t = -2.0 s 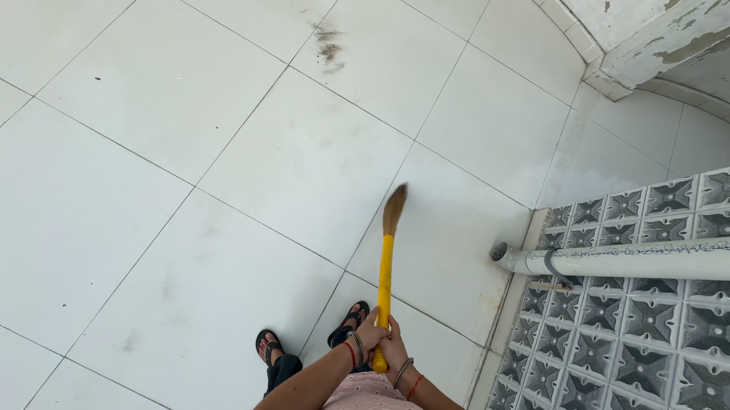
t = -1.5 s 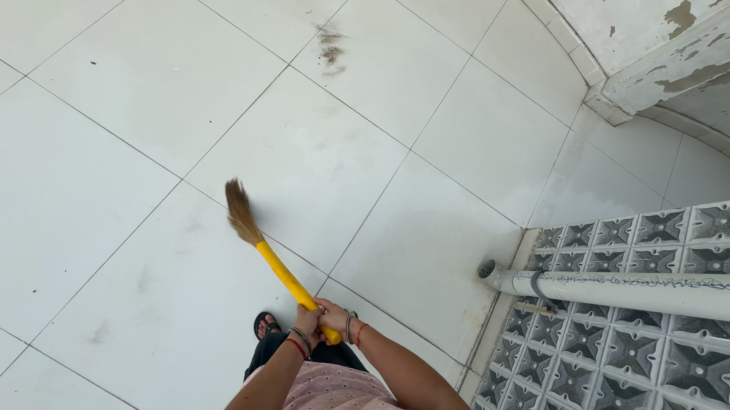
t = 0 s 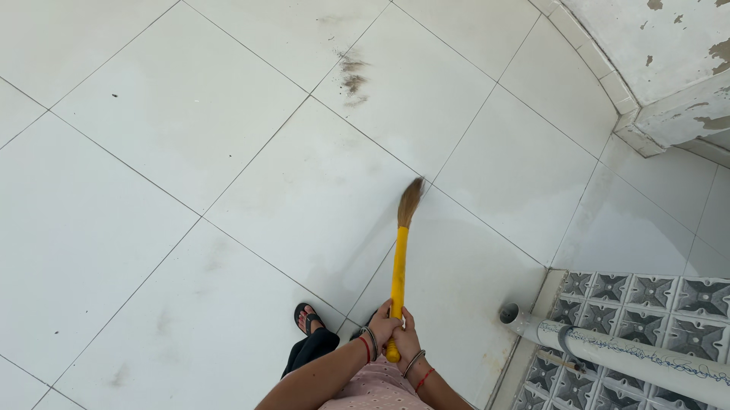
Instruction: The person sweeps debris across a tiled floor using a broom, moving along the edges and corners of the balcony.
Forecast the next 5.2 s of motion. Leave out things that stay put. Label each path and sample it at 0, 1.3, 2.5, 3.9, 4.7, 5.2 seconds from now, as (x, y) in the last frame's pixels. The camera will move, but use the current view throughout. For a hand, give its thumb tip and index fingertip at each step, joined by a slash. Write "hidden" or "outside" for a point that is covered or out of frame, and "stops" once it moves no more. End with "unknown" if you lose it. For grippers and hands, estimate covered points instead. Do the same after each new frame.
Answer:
grass broom with yellow handle: (399, 264) (404, 217) (368, 179) (365, 118) (341, 132) (440, 90)
left hand: (403, 318)/(391, 296) (422, 262)/(407, 251) (392, 221)/(377, 216) (404, 168)/(380, 164) (394, 157)/(371, 166) (458, 120)/(437, 128)
right hand: (391, 328)/(401, 309) (415, 272)/(417, 255) (390, 234)/(389, 215) (405, 181)/(398, 162) (399, 168)/(384, 157) (448, 137)/(450, 126)

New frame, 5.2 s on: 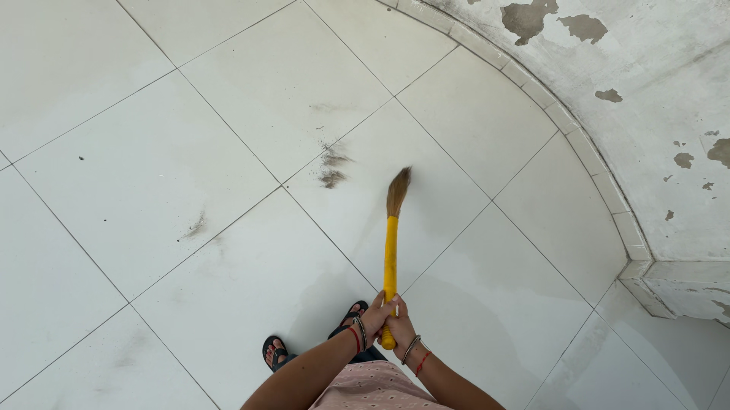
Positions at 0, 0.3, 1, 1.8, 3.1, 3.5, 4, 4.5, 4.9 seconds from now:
grass broom with yellow handle: (390, 253) (331, 260) (390, 236) (375, 203) (361, 181) (385, 159) (431, 178) (398, 136) (401, 141)
left hand: (395, 303)/(379, 292) (362, 304)/(343, 295) (395, 283)/(384, 265) (384, 256)/(368, 240) (388, 222)/(370, 221) (412, 213)/(388, 203) (439, 208)/(425, 204) (427, 183)/(401, 175) (421, 174)/(404, 174)
right hand: (382, 317)/(394, 294) (357, 318)/(353, 294) (392, 290)/(398, 271) (382, 268)/(383, 245) (385, 232)/(380, 216) (409, 217)/(405, 200) (432, 217)/(435, 207) (424, 192)/(419, 178) (416, 181)/(414, 170)

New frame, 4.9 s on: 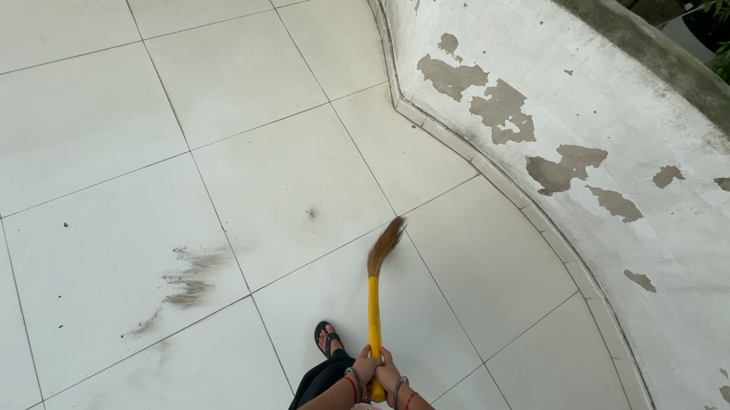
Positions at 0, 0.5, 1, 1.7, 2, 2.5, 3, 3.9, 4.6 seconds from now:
grass broom with yellow handle: (374, 305) (350, 265) (365, 271) (438, 259) (387, 255) (462, 249) (388, 234) (355, 197) (420, 168)
left hand: (384, 359)/(370, 343) (374, 331)/(350, 314) (384, 321)/(367, 311) (449, 302)/(434, 287) (423, 297)/(400, 292) (475, 294)/(457, 279) (424, 274)/(401, 268) (397, 227)/(375, 228) (436, 198)/(422, 197)
right hand: (376, 368)/(382, 344) (369, 344)/(368, 316) (372, 330)/(375, 308) (442, 310)/(445, 293) (421, 309)/(412, 288) (470, 300)/(469, 284) (421, 280)/(413, 265) (395, 235)/(385, 221) (431, 205)/(432, 197)

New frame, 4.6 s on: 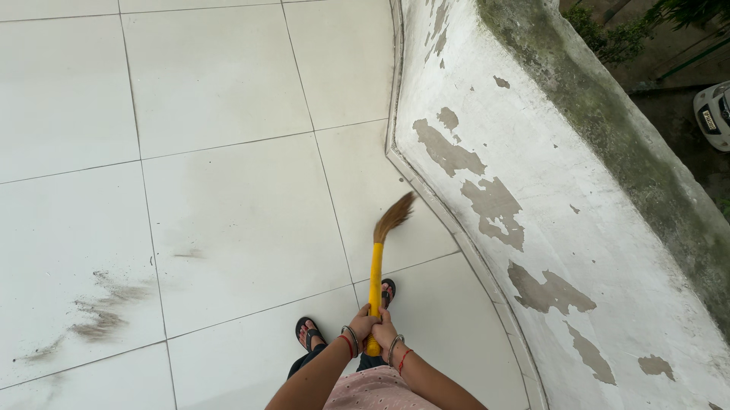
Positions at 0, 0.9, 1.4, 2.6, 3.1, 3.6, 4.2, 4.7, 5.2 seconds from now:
grass broom with yellow handle: (376, 269) (378, 240) (371, 205) (353, 183) (328, 163) (339, 162) (389, 129) (306, 126) (392, 102)
left hand: (380, 317)/(371, 302) (396, 289)/(383, 280) (402, 257)/(382, 245) (369, 224)/(359, 217) (367, 208)/(347, 202) (364, 195)/(350, 197) (399, 162)/(387, 158) (355, 147)/(337, 153) (407, 128)/(395, 127)
right hand: (372, 324)/(380, 306) (391, 300)/(391, 278) (401, 264)/(395, 244) (362, 231)/(366, 214) (363, 214)/(359, 199) (359, 209)/(357, 193) (394, 170)/(399, 161) (359, 154)/(346, 146) (394, 135)/(400, 129)

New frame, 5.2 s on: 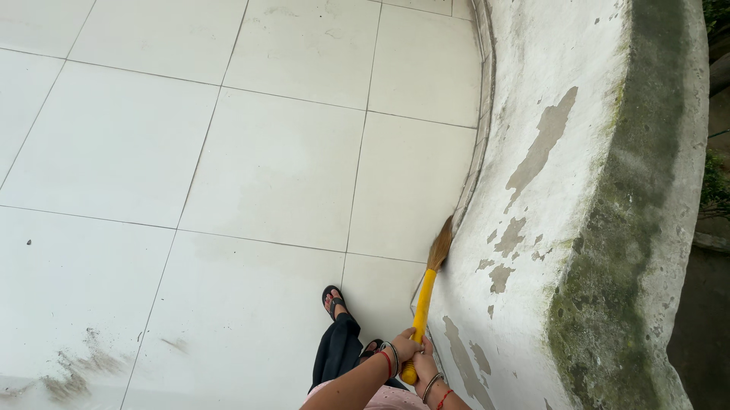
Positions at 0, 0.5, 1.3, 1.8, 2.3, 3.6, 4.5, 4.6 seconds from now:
grass broom with yellow handle: (424, 297) (345, 250) (353, 231) (444, 215) (371, 190) (416, 150) (435, 116) (461, 123)
left hand: (427, 344)/(418, 324) (371, 299)/(355, 288) (374, 274)/(360, 273) (444, 259)/(433, 248) (400, 227)/(386, 227) (420, 196)/(406, 188) (443, 157)/(430, 154) (459, 157)/(449, 153)
right hand: (409, 346)/(422, 332) (371, 306)/(367, 284) (367, 284)/(366, 265) (437, 262)/(446, 251) (400, 230)/(395, 216) (415, 191)/(418, 181) (435, 159)/(439, 148) (448, 156)/(458, 147)

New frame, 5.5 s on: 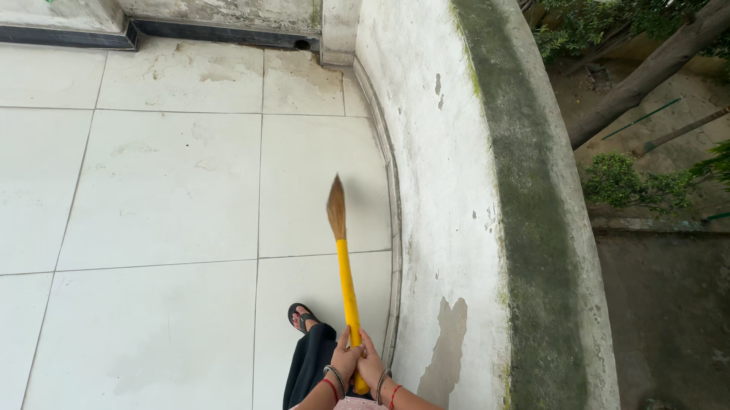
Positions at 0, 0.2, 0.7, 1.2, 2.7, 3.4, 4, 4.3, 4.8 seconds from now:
grass broom with yellow handle: (347, 284) (375, 281) (283, 262) (354, 245) (379, 180) (354, 149) (274, 141) (326, 129) (274, 116)
left hand: (362, 345)/(348, 327) (368, 328)/(365, 315) (325, 305)/(305, 300) (358, 286)/(352, 277) (383, 216)/(373, 210) (373, 191)/(361, 187) (304, 169)/(295, 174) (338, 167)/(329, 166) (288, 145)/(285, 149)
right hand: (354, 351)/(358, 327) (364, 333)/(372, 318) (323, 315)/(316, 295) (350, 294)/(361, 281) (376, 222)/(382, 208) (368, 198)/(368, 184) (308, 179)/(302, 168) (335, 175)/(340, 163) (290, 150)/(293, 142)

